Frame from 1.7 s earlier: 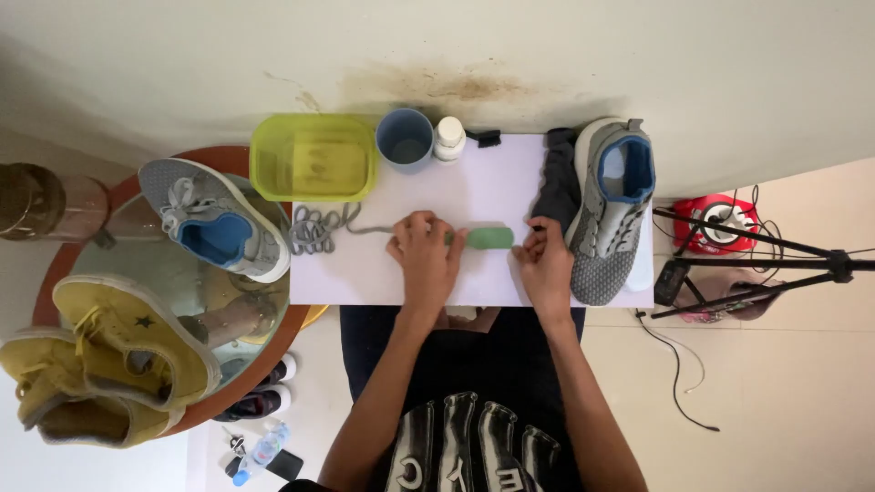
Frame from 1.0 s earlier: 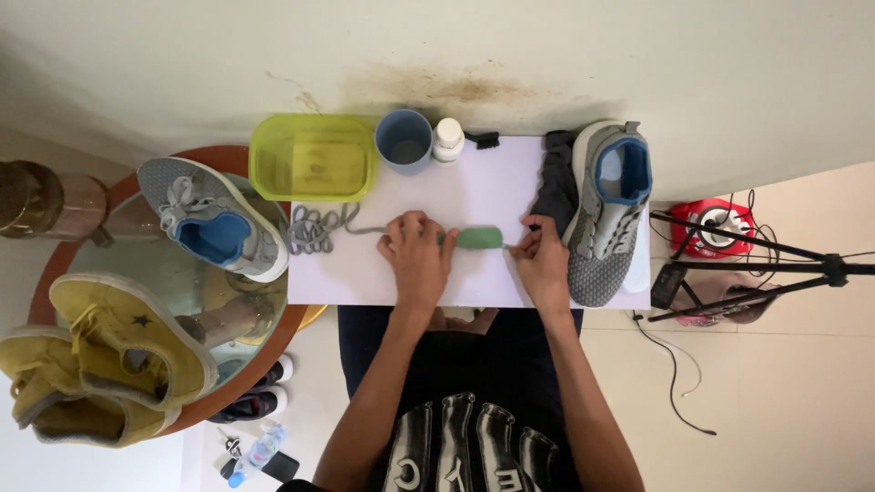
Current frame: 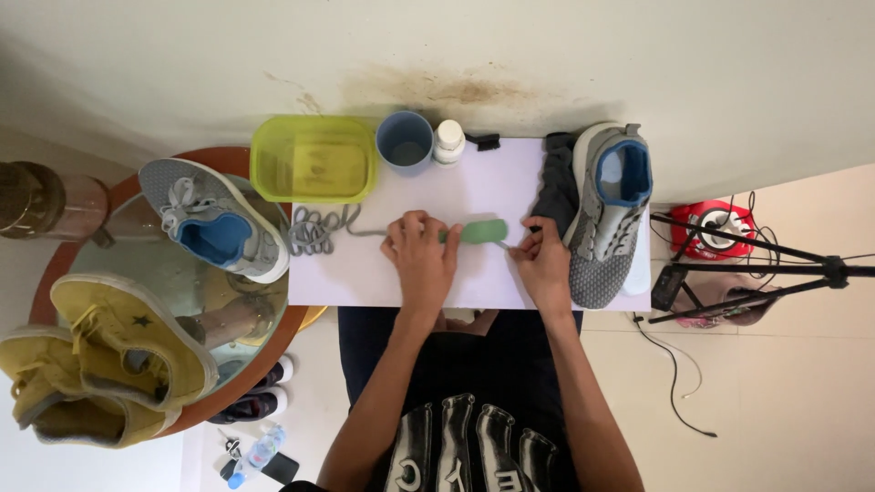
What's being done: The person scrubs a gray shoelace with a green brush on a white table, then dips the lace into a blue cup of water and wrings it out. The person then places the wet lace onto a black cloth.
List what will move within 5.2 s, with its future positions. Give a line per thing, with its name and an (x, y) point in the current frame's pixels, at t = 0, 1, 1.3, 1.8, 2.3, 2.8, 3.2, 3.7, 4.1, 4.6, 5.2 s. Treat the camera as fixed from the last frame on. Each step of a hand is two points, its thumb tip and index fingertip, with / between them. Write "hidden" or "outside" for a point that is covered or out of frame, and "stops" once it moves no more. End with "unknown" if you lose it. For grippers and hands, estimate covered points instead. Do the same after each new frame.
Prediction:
green brush: (470, 234) (462, 237) (482, 238) (478, 235) (475, 250) (477, 250) (477, 247) (460, 247) (466, 246) (462, 244) (450, 239)
left hand: (457, 227)/(443, 240) (451, 231)/(449, 237) (472, 228)/(474, 234) (466, 229)/(464, 228) (465, 243)/(460, 240) (468, 242)/(464, 246) (466, 238)/(464, 243) (447, 239)/(446, 245) (454, 241)/(452, 241) (452, 240)/(447, 239) (442, 230)/(431, 235)

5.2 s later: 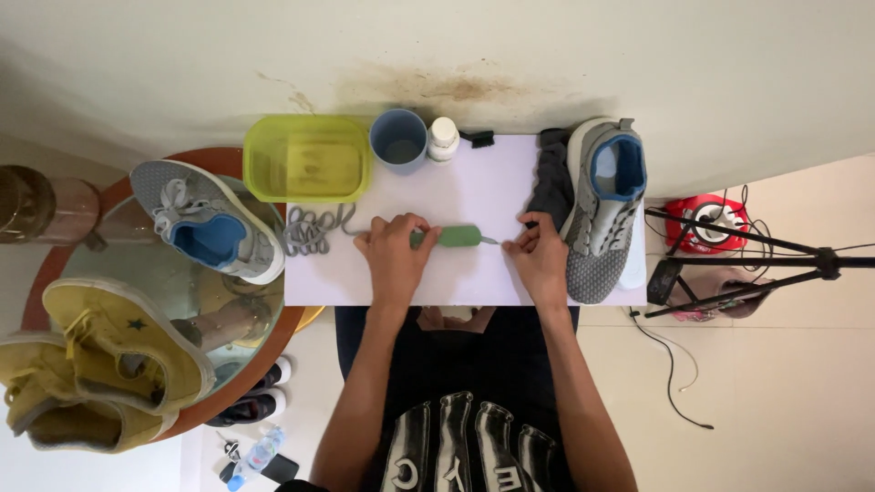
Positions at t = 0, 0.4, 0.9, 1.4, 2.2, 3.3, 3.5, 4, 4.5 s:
green brush: (446, 236) (445, 237) (432, 234) (425, 232) (464, 241) (436, 231) (468, 240) (384, 232) (384, 236)
left hand: (437, 228)/(427, 233) (438, 229)/(424, 236) (424, 226)/(409, 236) (414, 221)/(399, 232) (459, 232)/(446, 233) (431, 217)/(419, 225) (463, 226)/(452, 233) (365, 220)/(361, 234) (365, 226)/(363, 240)
right hand: (509, 243)/(521, 222) (508, 244)/(520, 223) (507, 244)/(519, 222) (505, 244)/(518, 223) (507, 244)/(519, 222) (507, 244)/(518, 222) (508, 243)/(519, 222) (508, 246)/(503, 237) (498, 244)/(497, 242)

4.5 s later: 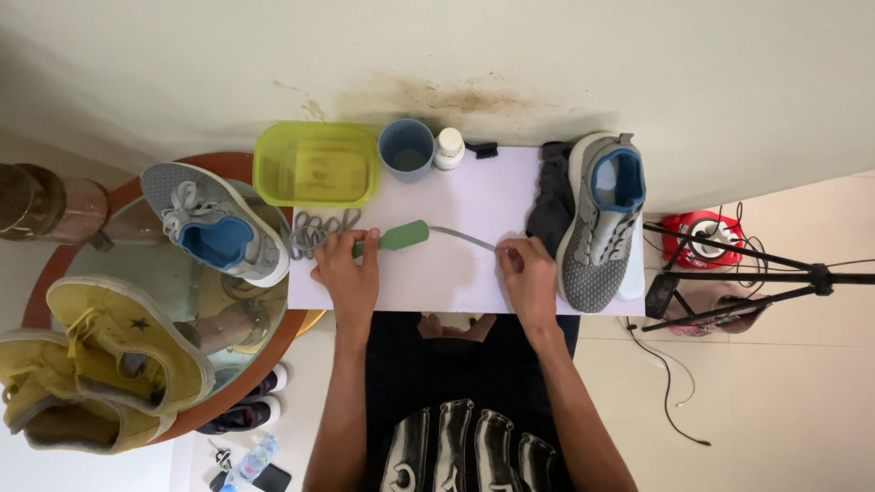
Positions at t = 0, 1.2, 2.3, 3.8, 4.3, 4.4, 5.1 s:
green brush: (391, 239) (400, 241) (401, 235) (401, 237) (363, 260) (335, 263) (335, 261)
gray shoelace: (335, 224) (334, 225) (332, 222) (334, 229) (346, 237) (362, 244) (359, 241)
left hand: (373, 229)/(370, 243) (384, 230)/(383, 245) (391, 230)/(378, 236) (380, 239)/(377, 238) (353, 279)/(343, 277) (332, 285)/(319, 283) (335, 286)/(327, 275)

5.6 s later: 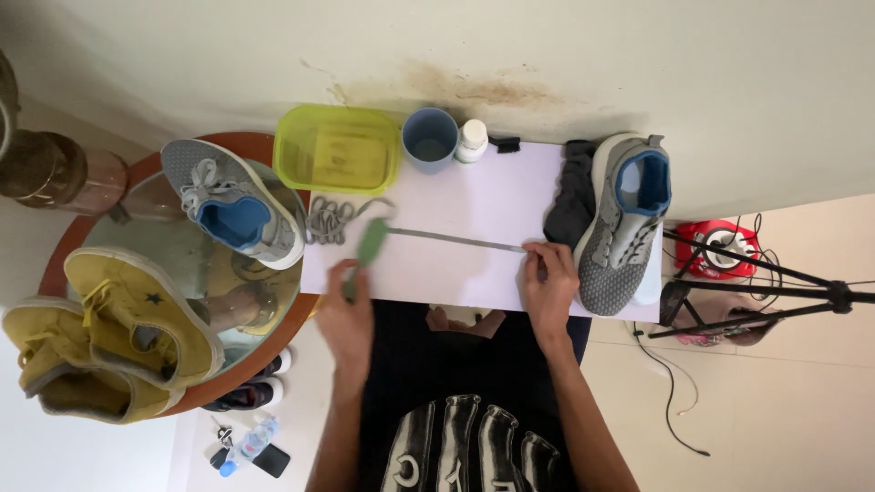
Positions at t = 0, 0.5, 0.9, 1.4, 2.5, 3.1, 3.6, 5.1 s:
green brush: (368, 251) (504, 258) (389, 239) (430, 248) (465, 254) (508, 258) (348, 241) (506, 260)
left hand: (363, 275)/(358, 264) (488, 279)/(493, 268) (375, 269)/(376, 249) (412, 277)/(418, 259) (451, 278)/(456, 256) (493, 280)/(500, 256) (343, 269)/(336, 246) (491, 278)/(497, 264)
right hand: (536, 251)/(526, 248) (539, 249)/(535, 238) (538, 250)/(535, 240) (538, 250)/(533, 240) (538, 250)/(531, 240) (540, 250)/(536, 240) (540, 252)/(536, 237) (542, 253)/(544, 234)

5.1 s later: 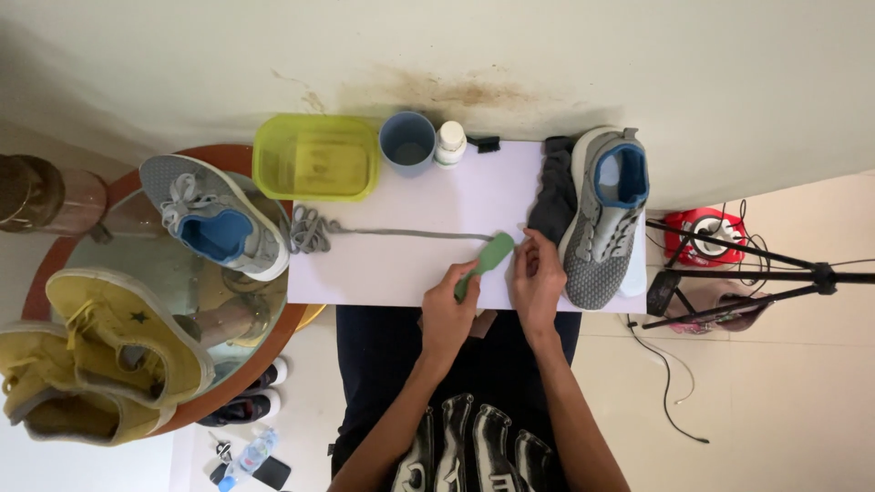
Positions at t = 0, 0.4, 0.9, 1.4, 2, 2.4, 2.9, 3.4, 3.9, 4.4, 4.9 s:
green brush: (488, 260) (486, 254) (490, 258) (489, 257) (491, 258) (489, 255) (439, 247) (385, 246) (414, 249) (410, 247) (431, 257)
left hand: (474, 279)/(479, 265) (475, 275)/(478, 259) (476, 277)/(481, 262) (475, 273)/(479, 260) (479, 275)/(483, 261) (476, 272)/(481, 262) (429, 270)/(428, 253) (375, 268)/(375, 261) (401, 266)/(404, 256) (396, 264)/(399, 254) (419, 277)/(417, 256)
right hand: (524, 250)/(525, 231) (522, 249)/(524, 232) (523, 247)/(524, 231) (523, 249)/(525, 232) (524, 249)/(523, 229) (522, 249)/(524, 229) (520, 247)/(513, 236) (436, 239)/(430, 223) (434, 289)/(424, 273) (446, 249)/(451, 216) (459, 270)/(474, 239)

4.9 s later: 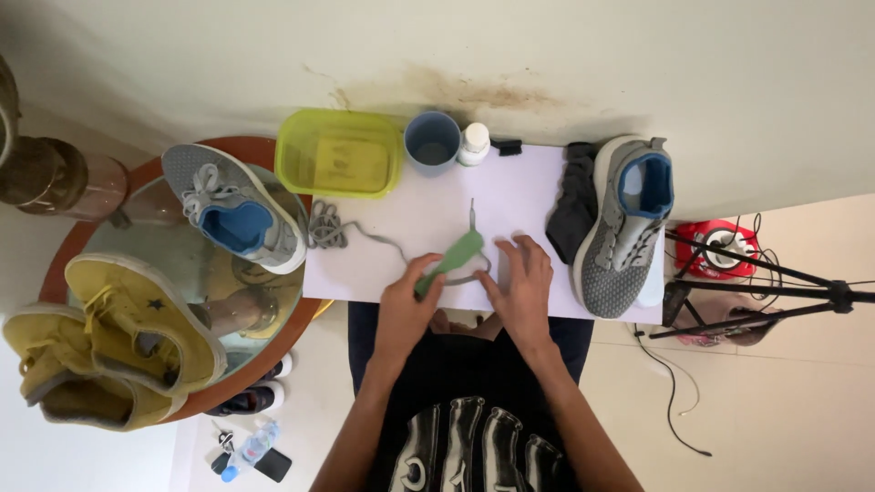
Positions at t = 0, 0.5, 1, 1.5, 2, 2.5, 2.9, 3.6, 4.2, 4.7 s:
green brush: (454, 258) (424, 238) (466, 278) (415, 246) (424, 250) (434, 251) (430, 254) (422, 250) (428, 256) (439, 260)
left hand: (442, 277)/(441, 256) (412, 259)/(412, 244) (455, 294)/(456, 276) (404, 267)/(405, 251) (412, 270)/(416, 261) (424, 272)/(423, 265) (417, 274)/(419, 270) (414, 272)/(416, 268) (418, 275)/(418, 271) (427, 278)/(427, 276)
right hand: (479, 272)/(496, 242) (486, 283)/(498, 253) (499, 271)/(502, 269) (497, 269)/(501, 272) (498, 269)/(504, 276) stops

